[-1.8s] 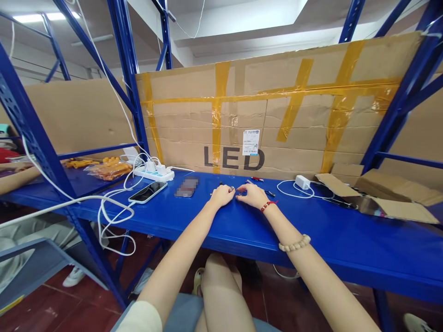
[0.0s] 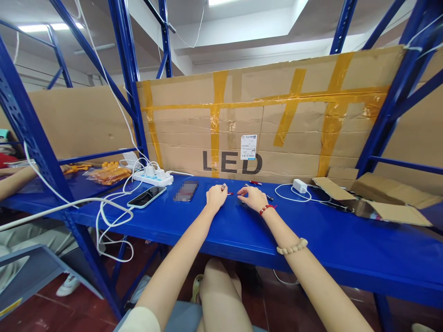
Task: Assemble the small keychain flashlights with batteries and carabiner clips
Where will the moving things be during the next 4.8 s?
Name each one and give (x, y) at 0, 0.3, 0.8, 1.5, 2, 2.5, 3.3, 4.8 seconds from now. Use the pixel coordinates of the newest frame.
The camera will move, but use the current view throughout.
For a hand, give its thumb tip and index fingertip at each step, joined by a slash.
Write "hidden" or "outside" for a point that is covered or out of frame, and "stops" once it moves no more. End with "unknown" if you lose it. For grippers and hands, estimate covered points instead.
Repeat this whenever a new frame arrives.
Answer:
left hand: (228, 188)/(223, 191) (222, 182)/(223, 191) (221, 181)/(221, 190) (231, 192)/(227, 194) (233, 196)/(229, 197) (233, 198)/(230, 197) (233, 199)/(230, 197) (237, 194)/(230, 201)

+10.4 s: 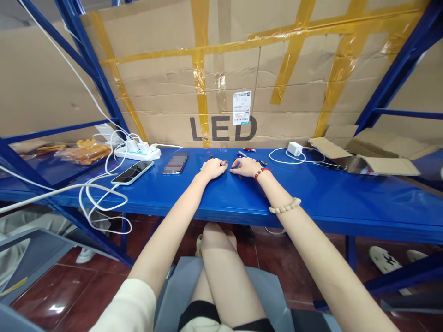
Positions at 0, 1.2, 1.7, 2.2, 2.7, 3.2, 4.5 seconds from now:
red keychain flashlight body: (223, 164) (223, 165) (226, 165) (217, 159) (216, 156) (225, 159) (225, 163)
left hand: (227, 164)/(223, 173) (226, 169)/(222, 168) (227, 166)/(224, 171) (229, 154)/(223, 165) (224, 152)/(222, 161) (229, 158)/(228, 165) (230, 164)/(229, 169)
right hand: (230, 171)/(232, 168) (230, 168)/(233, 168) (227, 170)/(234, 170) (224, 160)/(226, 161) (230, 154)/(227, 156) (230, 155)/(229, 156) (230, 161)/(229, 162)

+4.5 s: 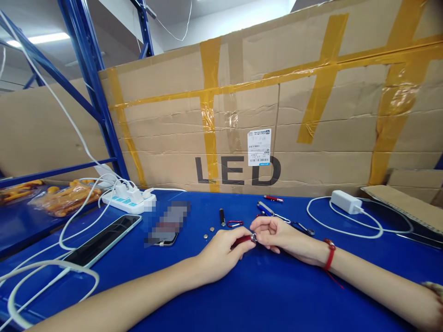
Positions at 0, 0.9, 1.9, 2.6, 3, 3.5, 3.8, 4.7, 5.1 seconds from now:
red keychain flashlight body: (244, 239) (245, 240) (246, 239) (247, 248) (246, 248) (247, 247) (245, 244) (244, 238) (242, 235)
small silver button battery: (254, 236) (255, 239) (255, 238) (255, 246) (254, 246) (253, 246) (252, 244) (250, 238) (248, 234)
left hand: (254, 242)/(253, 251) (254, 242)/(251, 252) (254, 243)/(252, 252) (256, 253)/(253, 258) (256, 253)/(251, 257) (254, 250)/(254, 255) (254, 249)/(250, 253) (247, 240)/(256, 243) (246, 237)/(254, 239)
right hand: (254, 238)/(251, 233) (253, 240)/(255, 238) (253, 239)/(254, 239) (253, 251)/(257, 245) (251, 251)/(257, 246) (251, 250)/(256, 245) (251, 248)/(257, 244) (251, 245)/(258, 250) (255, 238)/(250, 244)

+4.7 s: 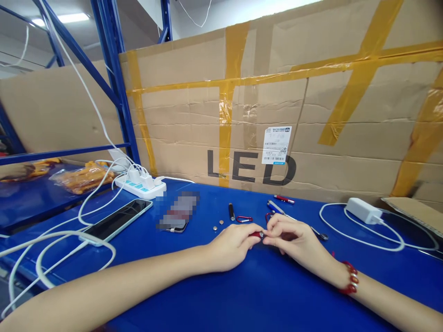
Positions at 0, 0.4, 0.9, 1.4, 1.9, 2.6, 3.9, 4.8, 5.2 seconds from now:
left hand: (259, 236)/(268, 240) (259, 233)/(266, 236) (261, 243)/(268, 245) (262, 244)/(264, 247) stops
right hand: (264, 241)/(270, 247) (269, 235)/(262, 240) (275, 243)/(269, 251) (271, 245)/(272, 249) (268, 238)/(269, 244) (268, 237)/(270, 243) stops

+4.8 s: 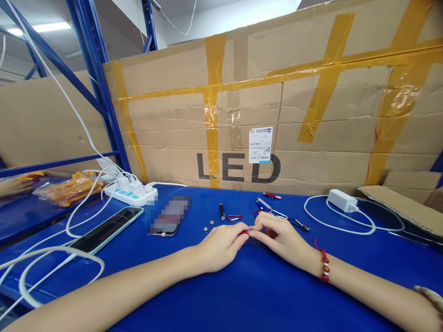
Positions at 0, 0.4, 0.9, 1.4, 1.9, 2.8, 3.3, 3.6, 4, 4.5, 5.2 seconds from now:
right hand: (251, 231)/(257, 239) (251, 231)/(256, 239) (250, 232)/(256, 239) (249, 234)/(256, 240) (250, 233)/(256, 240) (249, 236)/(260, 244) (249, 237)/(267, 249) stops

